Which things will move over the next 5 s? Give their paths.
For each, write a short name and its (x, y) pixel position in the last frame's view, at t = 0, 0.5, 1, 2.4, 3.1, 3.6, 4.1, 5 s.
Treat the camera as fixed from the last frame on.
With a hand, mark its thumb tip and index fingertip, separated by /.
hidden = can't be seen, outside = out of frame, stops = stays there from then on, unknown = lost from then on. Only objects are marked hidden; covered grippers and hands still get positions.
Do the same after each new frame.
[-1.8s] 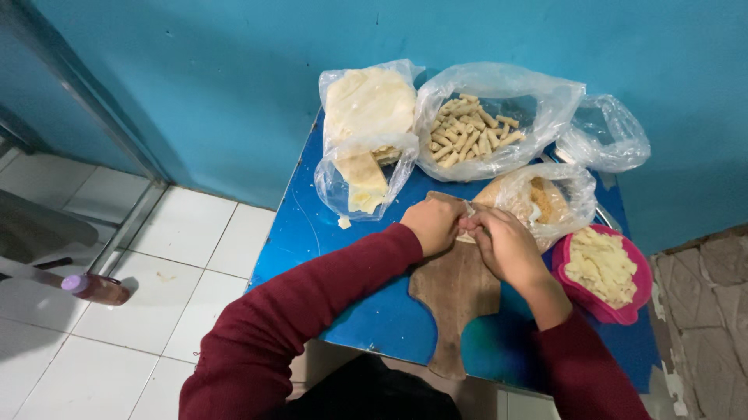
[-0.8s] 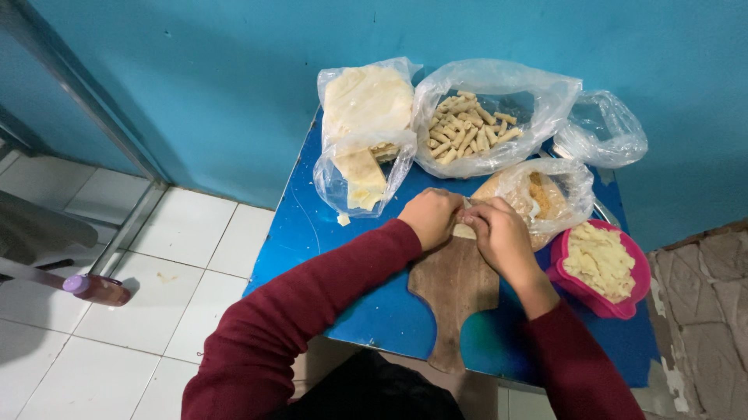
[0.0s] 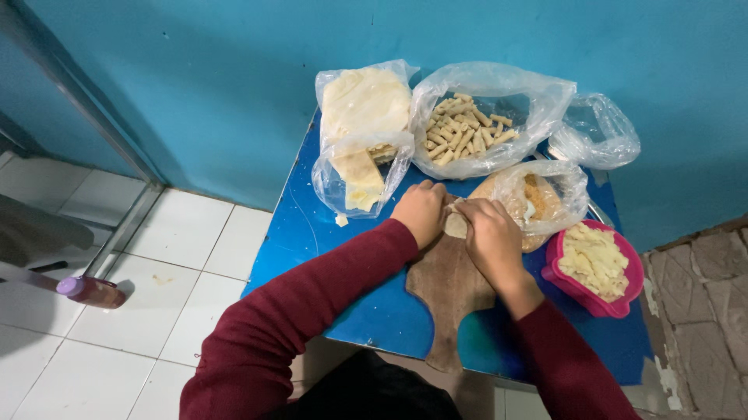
thin pastry wrapper with small holes: (456, 222) (463, 221) (471, 221) (448, 264) stops
torn pastry wrapper scrap: (363, 196) (363, 196) (363, 196) (363, 196) (368, 197) (443, 281) (444, 274) (453, 292)
left hand: (446, 209)/(442, 202) (449, 222)/(439, 210) (468, 200)/(463, 183) (345, 219)/(341, 212) (361, 196)/(361, 193) (432, 267)/(444, 276) (435, 275)/(440, 271) (435, 290)/(438, 291)
right hand: (472, 218)/(457, 204) (472, 207)/(467, 198) (469, 234)/(481, 212) (482, 277)/(487, 259) (469, 284)/(476, 266) (456, 275)/(454, 267) (463, 275)/(454, 277) (463, 292)/(466, 282)

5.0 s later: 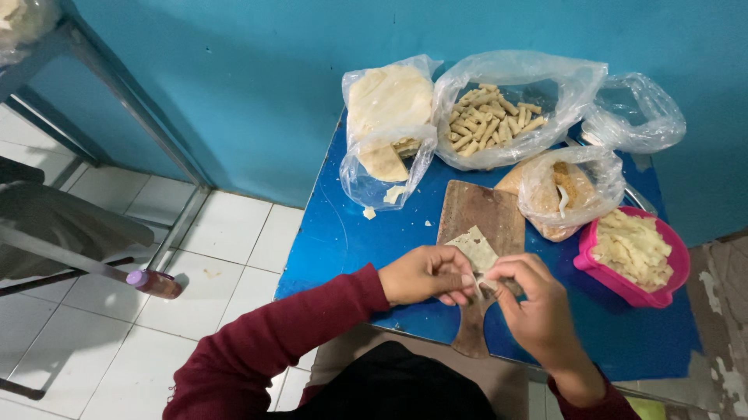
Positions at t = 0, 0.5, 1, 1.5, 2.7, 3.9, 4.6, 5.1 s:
torn pastry wrapper scrap: (480, 281) (485, 253) (477, 253) (476, 254) (471, 254) hidden hidden hidden
white plastic spoon: (562, 199) (562, 199) (562, 199) (562, 199) (562, 199) (562, 199) (562, 199) (588, 183)
left hand: (464, 280)/(468, 282) (462, 240)/(474, 253) (461, 246)/(449, 243) (466, 249)/(451, 250) (378, 187)/(376, 179) (466, 288)/(472, 259) (464, 285)/(471, 259) (463, 284)/(481, 256)
right hand: (491, 282)/(494, 272) (507, 253)/(504, 244) (487, 259)/(492, 246) (491, 256)/(484, 248) (608, 292)/(618, 280) (499, 248)/(479, 224) (561, 229)/(567, 203) (595, 180)/(595, 179)

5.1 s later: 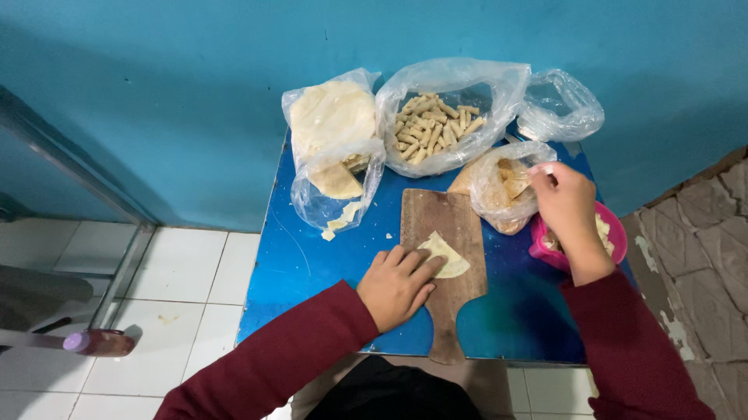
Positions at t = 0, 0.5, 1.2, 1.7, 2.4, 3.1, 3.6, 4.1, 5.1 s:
white plastic spoon: (529, 174) (542, 186) (451, 265) (535, 183) (548, 192) (541, 194) (501, 232) (456, 263) (526, 200)
left hand: (430, 288)/(443, 258) (424, 269)/(420, 252) (419, 265)/(406, 258) (423, 262)/(418, 254) (428, 261)/(423, 252) (427, 261)/(422, 251) (424, 255)/(422, 247) (427, 257)/(423, 244) (436, 258)/(438, 244)
right hand: (536, 170)/(535, 168) (573, 178)/(567, 177) (469, 288)/(458, 277) (542, 179)/(542, 177) (572, 189)/(567, 188) (567, 187)/(562, 186) (536, 232)/(527, 227) (475, 286)/(468, 276) (462, 263)/(466, 254)

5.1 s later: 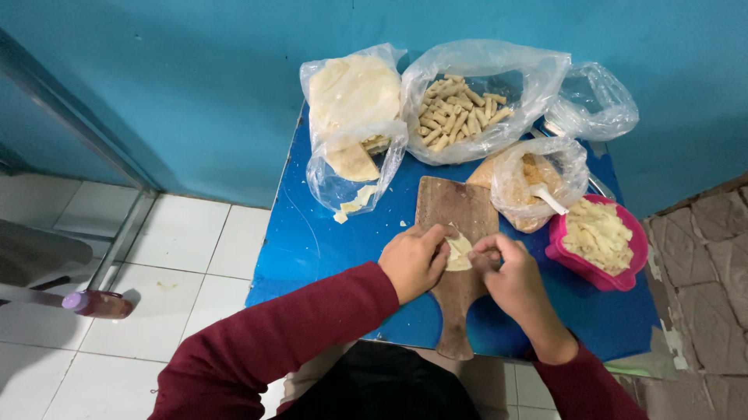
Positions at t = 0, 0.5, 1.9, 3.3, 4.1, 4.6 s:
thin pastry wrapper with small holes: (458, 252) (455, 248) (452, 235) (451, 228) (449, 213) (444, 210)
left hand: (448, 249)/(452, 236) (445, 260)/(451, 254) (446, 244)/(443, 240) (440, 229)/(442, 222) (445, 226)/(449, 191) (447, 221)/(447, 186)
right hand: (472, 257)/(478, 248) (474, 262)/(468, 247) (456, 248)/(458, 243) (457, 228)/(456, 221) (462, 217)/(466, 198) (460, 221)/(456, 209)

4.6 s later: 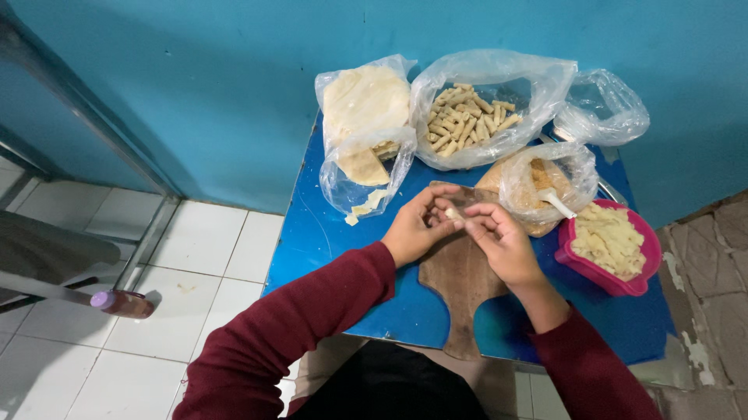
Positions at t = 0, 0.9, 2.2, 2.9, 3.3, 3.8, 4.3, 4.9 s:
triangular pastry wrapper: hidden hidden hidden hidden hidden (406, 166) (438, 187) (414, 189)
triangular pastry wrapper: hidden hidden hidden hidden hidden (406, 166) (440, 186) (457, 191)
triangular pastry wrapper: hidden hidden hidden hidden hidden (406, 166) (438, 186) (454, 191)
left hand: (457, 226)/(457, 192) (449, 214)/(453, 206) (365, 165)/(363, 151) (365, 172)/(361, 161) (371, 200)/(372, 179) (395, 177)/(383, 174) (435, 209)/(431, 203) (399, 187)/(397, 172)
right hand: (470, 226)/(466, 214) (473, 225)/(469, 214) (467, 189)/(478, 156) (456, 197)/(462, 168) (453, 201)/(457, 171) (443, 209)/(443, 187) (444, 211)/(444, 190) (471, 189)/(470, 180)

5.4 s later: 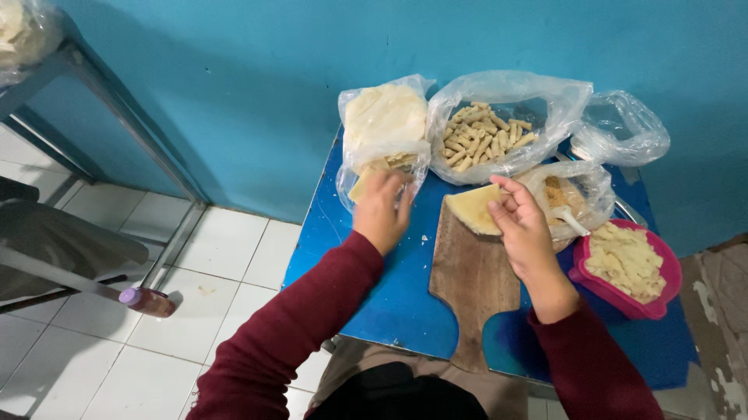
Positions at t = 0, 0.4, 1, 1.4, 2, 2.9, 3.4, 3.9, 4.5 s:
triangular pastry wrapper: (475, 209) (462, 215) (470, 211) (506, 204) (473, 223) (462, 233) stops
triangular pastry wrapper: (473, 209) (459, 215) (455, 215) (438, 209) (443, 206) (442, 207) (443, 212) (446, 214) (466, 232)
left hand: (408, 190)/(410, 179) (447, 220)/(451, 221) (450, 223)/(451, 221) (421, 206)/(432, 195) (429, 204)/(430, 205) (430, 208)/(432, 208) (429, 213)/(433, 211) (435, 221)/(435, 221) (449, 239)/(463, 247)
right hand: (491, 203)/(493, 178) (476, 213)/(485, 192) (483, 212)/(479, 208) (528, 195)/(526, 191) (464, 240)/(469, 225) (449, 288)/(486, 232) (477, 259)/(480, 218) (478, 261)/(482, 226) (470, 249)/(476, 241)

